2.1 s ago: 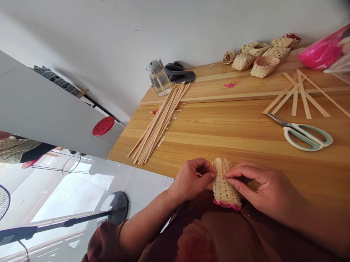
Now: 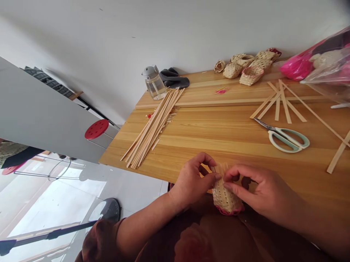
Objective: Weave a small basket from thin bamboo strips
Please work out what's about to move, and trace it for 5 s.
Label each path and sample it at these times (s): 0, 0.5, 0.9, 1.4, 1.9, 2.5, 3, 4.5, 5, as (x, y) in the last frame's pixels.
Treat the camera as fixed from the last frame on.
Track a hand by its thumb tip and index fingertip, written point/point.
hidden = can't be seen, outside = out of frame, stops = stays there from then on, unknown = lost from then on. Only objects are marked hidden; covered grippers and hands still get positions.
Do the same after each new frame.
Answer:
unfinished woven bamboo basket: (225, 192) (228, 196) (235, 199) (232, 201) (230, 201) (225, 195) (221, 197) (223, 193) (223, 193)
long pink string: (229, 212) (233, 215) (239, 221) (236, 221) (235, 221) (229, 216) (225, 215) (227, 210) (226, 211)
left hand: (220, 176)/(213, 169) (224, 176)/(221, 173) (228, 180)/(227, 178) (225, 181)/(223, 179) (222, 182)/(222, 182) (219, 174)/(217, 172) (219, 174)/(215, 175) (224, 172)/(218, 172) (221, 170)/(215, 172)
right hand: (225, 182)/(228, 186) (229, 182)/(224, 171) (232, 192)/(219, 173) (226, 192)/(220, 175) (229, 193)/(230, 192) (222, 185)/(226, 185) (223, 183)/(218, 176) (220, 179)/(226, 181) (226, 184)/(224, 190)

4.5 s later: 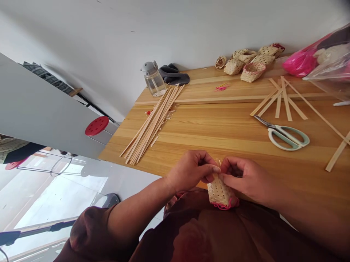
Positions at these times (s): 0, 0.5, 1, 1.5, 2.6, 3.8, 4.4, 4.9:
unfinished woven bamboo basket: (220, 189) (220, 189) (219, 191) (218, 190) (218, 193) (218, 187) (212, 163) (195, 132)
long pink string: (223, 206) (222, 207) (223, 207) (223, 207) (222, 209) (217, 206) (206, 171) (199, 149)
left hand: (222, 168)/(215, 169) (218, 166)/(213, 168) (217, 167)/(213, 170) (217, 169)/(212, 169) (214, 173)/(208, 174) (215, 170)/(211, 156) (217, 181)/(210, 146) (197, 135)/(200, 130)
right hand: (217, 176)/(224, 178) (223, 180)/(221, 186) (226, 183)/(220, 190) (227, 181)/(220, 181) (222, 179)/(218, 187) (218, 177)/(217, 162) (213, 180)/(217, 147) (202, 149)/(206, 129)

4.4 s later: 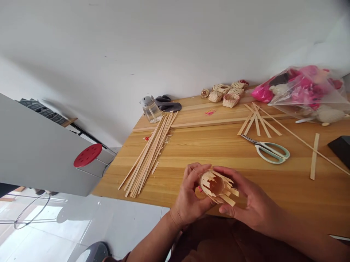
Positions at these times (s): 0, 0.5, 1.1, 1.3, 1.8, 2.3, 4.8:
unfinished woven bamboo basket: (216, 186) (196, 156) (195, 151) (195, 152) (195, 147) (203, 135) (200, 136)
long pink string: (212, 195) (202, 173) (202, 165) (206, 165) (224, 175) (214, 153) (215, 155)
left hand: (224, 204)/(211, 169) (198, 160)/(199, 153) (191, 151)/(200, 147) (193, 154)/(200, 146) (187, 139)/(199, 142) (193, 131)/(210, 132) (189, 133)/(208, 134)
right hand: (221, 204)/(217, 170) (204, 173)/(204, 153) (206, 163)/(211, 154) (206, 160)/(207, 159) (230, 170)/(230, 173) (230, 148)/(227, 151) (210, 145)/(208, 143)

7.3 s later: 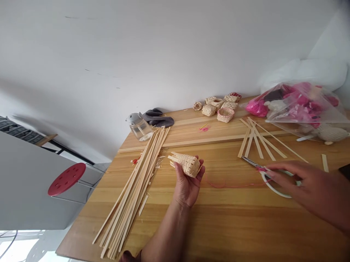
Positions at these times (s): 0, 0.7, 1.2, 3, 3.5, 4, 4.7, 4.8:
unfinished woven bamboo basket: (186, 164) (174, 164) (175, 165) (195, 166) (198, 167) (207, 169) (223, 174) (223, 175)
long pink string: (246, 182) (209, 218) (302, 191) (222, 128) stops
left hand: (175, 160)/(191, 157) (175, 158)/(175, 156) (177, 159)/(174, 156) (207, 169)/(195, 163) (211, 173)/(199, 160) (220, 178)/(204, 162) (227, 187)/(216, 164) (228, 188)/(216, 165)
right hand: (261, 174)/(259, 172) (237, 224)/(234, 226) (322, 120)/(291, 127) unknown

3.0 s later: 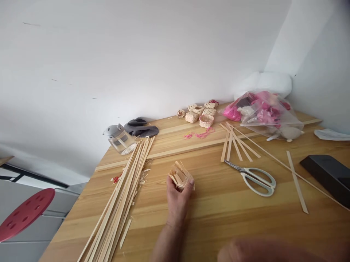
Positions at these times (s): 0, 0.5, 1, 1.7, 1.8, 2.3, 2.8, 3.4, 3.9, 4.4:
unfinished woven bamboo basket: (181, 177) (184, 178) (193, 179) (208, 183) (208, 184) (212, 184) (211, 185) (205, 182) stops
left hand: (193, 179)/(181, 173) (197, 183)/(184, 170) (205, 188)/(190, 171) (213, 196)/(201, 172) (214, 197)/(201, 173) (216, 202)/(201, 175) (219, 202)/(201, 170) (216, 198)/(201, 176) (214, 198)/(200, 173) (210, 195)/(201, 173)

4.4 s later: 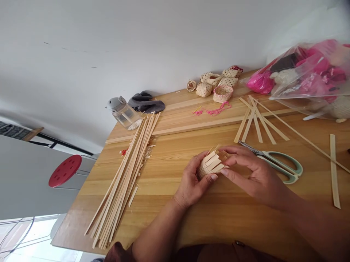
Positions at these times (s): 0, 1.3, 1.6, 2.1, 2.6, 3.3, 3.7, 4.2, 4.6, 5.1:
left hand: (216, 176)/(208, 152) (218, 173)/(212, 156) (219, 173)/(211, 158) (220, 174)/(210, 153) (221, 176)/(209, 153) (220, 176)/(209, 153) (223, 179)/(210, 154) (221, 178)/(210, 155) stops
right hand: (223, 169)/(224, 167) (223, 170)/(225, 173) (226, 173)/(227, 178) (227, 170)/(222, 168) (226, 173)/(225, 170) (225, 173)/(223, 170) (226, 172)/(223, 172) (224, 173)/(222, 172) (227, 168)/(226, 167) (226, 168)/(229, 169)

